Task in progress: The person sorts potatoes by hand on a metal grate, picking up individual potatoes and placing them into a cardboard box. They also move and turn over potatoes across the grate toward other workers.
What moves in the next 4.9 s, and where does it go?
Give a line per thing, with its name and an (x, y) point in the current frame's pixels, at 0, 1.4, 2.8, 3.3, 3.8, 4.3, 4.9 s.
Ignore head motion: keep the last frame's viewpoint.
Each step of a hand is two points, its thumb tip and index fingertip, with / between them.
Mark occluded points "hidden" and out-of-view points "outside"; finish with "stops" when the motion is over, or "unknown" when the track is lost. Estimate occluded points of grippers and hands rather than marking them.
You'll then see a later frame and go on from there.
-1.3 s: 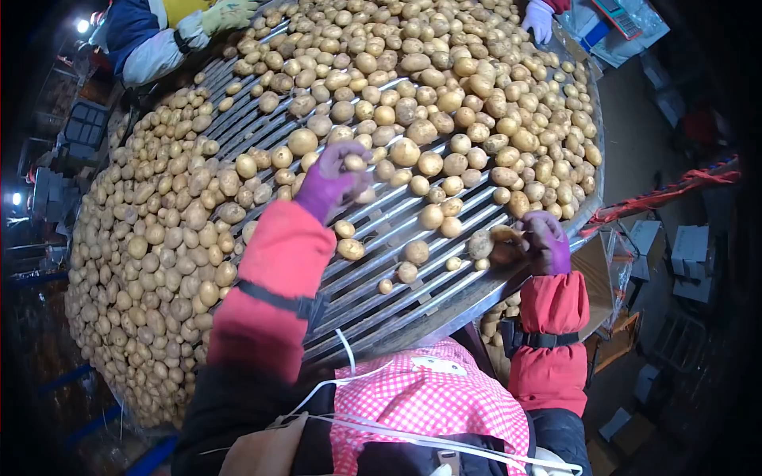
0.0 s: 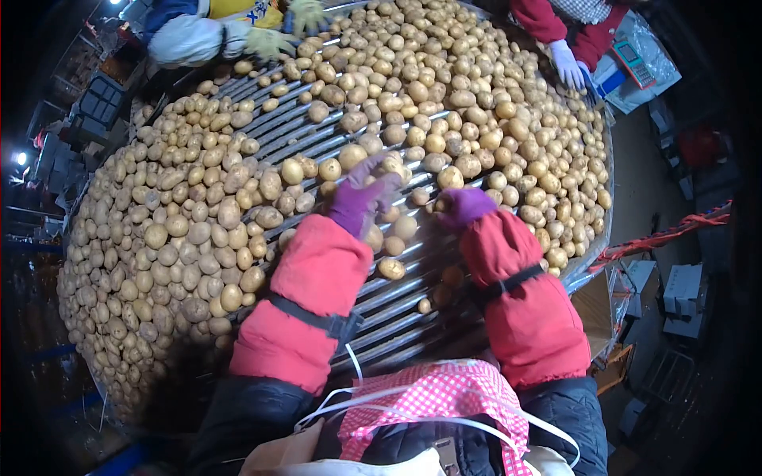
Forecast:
handful of small potatoes: hidden hidden hidden hidden (429, 281) (420, 241) (418, 225)
few yellow potatoes: (392, 170) (571, 396) hidden hidden hidden hidden hidden
left hand: (392, 179)/(389, 162) (569, 409)/(587, 380) (474, 197)/(486, 177) (432, 312)/(429, 296) (421, 260)/(434, 264) (410, 227)/(429, 223) (402, 201)/(422, 194)
right hand: (438, 209)/(443, 205) (562, 423)/(564, 413) (529, 279)/(541, 279) (519, 293)/(518, 281) (472, 202)/(465, 175) (522, 140)/(526, 128) (450, 164)/(451, 151)

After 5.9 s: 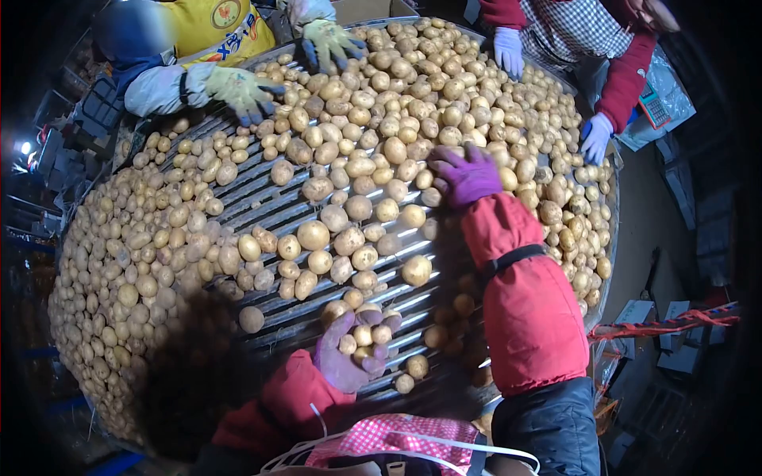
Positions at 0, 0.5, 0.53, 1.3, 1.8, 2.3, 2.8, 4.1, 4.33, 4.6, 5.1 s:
handful of small potatoes: (363, 342) (358, 330) (360, 329) (377, 322) (377, 322) (385, 319) (396, 349) (406, 378) (389, 368) (401, 366) (388, 361)
left hand: (344, 313)/(372, 317) (338, 313)/(364, 306) (341, 313)/(366, 307) (334, 294)/(377, 287) (342, 305)/(375, 304) (353, 296)/(375, 307) (357, 317)/(389, 318) (359, 342)/(388, 342) (348, 337)/(374, 337) (360, 337)/(388, 339) (348, 333)/(375, 335)
right hand: (439, 184)/(435, 164) (424, 177)/(426, 166) (422, 176)/(425, 166) (404, 272)/(405, 253) (480, 189)/(488, 180) (446, 203)/(451, 201) (523, 286)/(557, 248) (460, 271)/(467, 245) (539, 273)/(544, 264) (531, 246)/(538, 238) (506, 254)/(509, 241)

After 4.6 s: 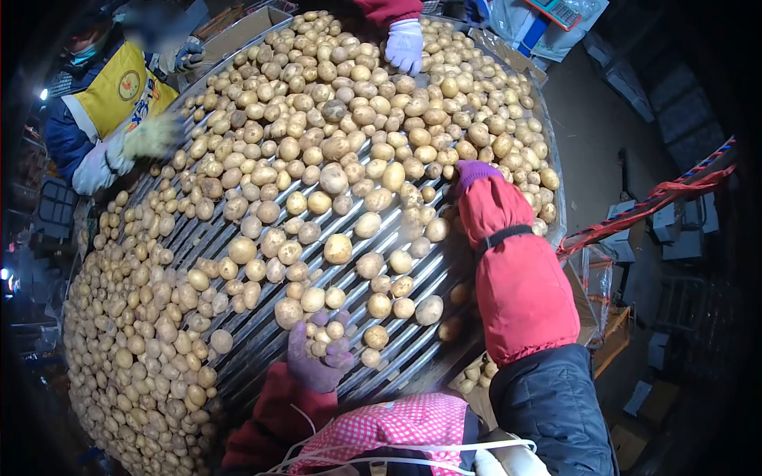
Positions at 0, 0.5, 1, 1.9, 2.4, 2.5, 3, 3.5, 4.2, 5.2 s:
handful of small potatoes: (321, 337) (311, 335) (316, 346) (563, 380) (657, 351) (657, 351) hidden hidden hidden hidden
few small potatoes: hidden hidden (530, 218) (610, 296) hidden hidden hidden hidden hidden hidden
left hand: (295, 323)/(317, 317) (286, 323)/(307, 317) (288, 328)/(306, 322) (510, 336)/(523, 340) (635, 301)/(631, 312) (622, 304)/(618, 311) (350, 320)/(343, 290) (341, 309)/(340, 283) stops
right hand: (452, 184)/(459, 174) (427, 200)/(426, 187) (521, 218)/(521, 200) (616, 296)/(614, 291) (587, 417)/(583, 407) (584, 419)/(580, 409) (535, 279)/(549, 245) (489, 160)/(511, 137) (432, 223)/(429, 217) (586, 262)/(600, 248)

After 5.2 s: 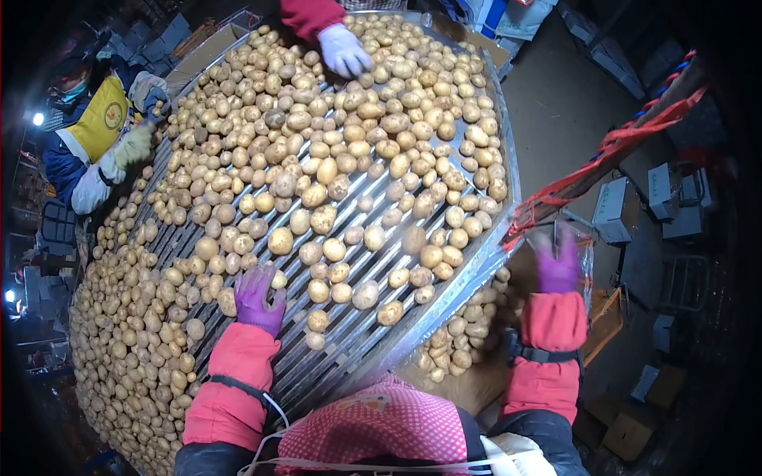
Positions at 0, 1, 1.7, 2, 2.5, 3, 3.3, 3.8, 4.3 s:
left hand: (281, 294)/(275, 269) (280, 292)/(273, 269) (280, 292)/(273, 267) (281, 293)/(273, 269) (280, 292)/(272, 270) (277, 291)/(269, 268) (278, 291)/(270, 269) (279, 292)/(271, 270) (315, 376)/(317, 353)
right hand: (542, 239)/(560, 224) (419, 147)/(420, 131) (436, 200)/(441, 188) (512, 244)/(524, 234) (442, 200)/(441, 180) (439, 172)/(439, 169) (439, 242)/(439, 215) (558, 251)/(544, 250) (447, 283)/(454, 235)

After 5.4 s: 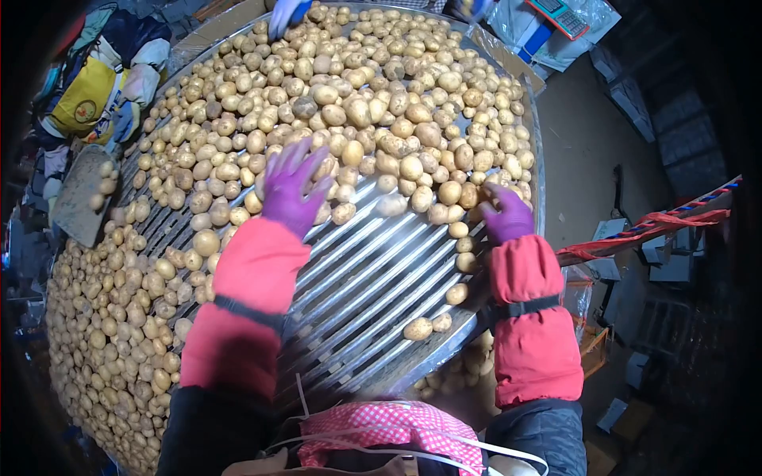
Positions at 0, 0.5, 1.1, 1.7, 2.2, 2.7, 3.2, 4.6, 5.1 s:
large tan potato: (469, 195) (471, 216) hidden hidden hidden hidden hidden hidden hidden
round yellow potato: hidden hidden hidden hidden (454, 327) (548, 417) hidden hidden hidden
left hand: (328, 180)/(327, 151) (263, 328)/(218, 298) (279, 326)/(254, 296) (195, 387)/(168, 374) (232, 364)/(210, 343) (236, 353)/(221, 334) (257, 431)/(234, 416) (146, 440)/(135, 440) (174, 432)/(146, 422)
right hand: (487, 205)/(491, 181) (474, 227)/(471, 200) (473, 327)/(475, 309) (386, 242)/(381, 207) (446, 337)/(464, 307) (549, 423)/(563, 413) (506, 358)/(514, 340) (204, 412)/(190, 401) (298, 369)/(279, 349)

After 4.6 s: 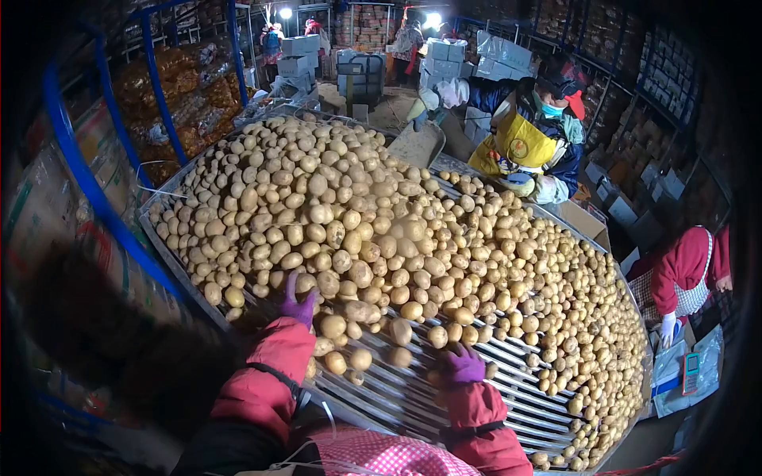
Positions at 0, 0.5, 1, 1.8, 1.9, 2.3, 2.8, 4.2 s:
left hand: (319, 291)/(298, 269) (408, 347)/(400, 312) (246, 302)/(222, 270) (271, 279)/(257, 247) (280, 285)/(263, 252) (345, 311)/(337, 293) (295, 331)/(272, 306) (306, 303)/(309, 279)
right hand: (438, 370)/(441, 355) (493, 417)/(504, 399) (456, 378)/(464, 369) (357, 278)/(376, 257) (372, 292)/(392, 268) (422, 317)/(434, 305) (476, 329)/(480, 311) (438, 325)/(444, 295)

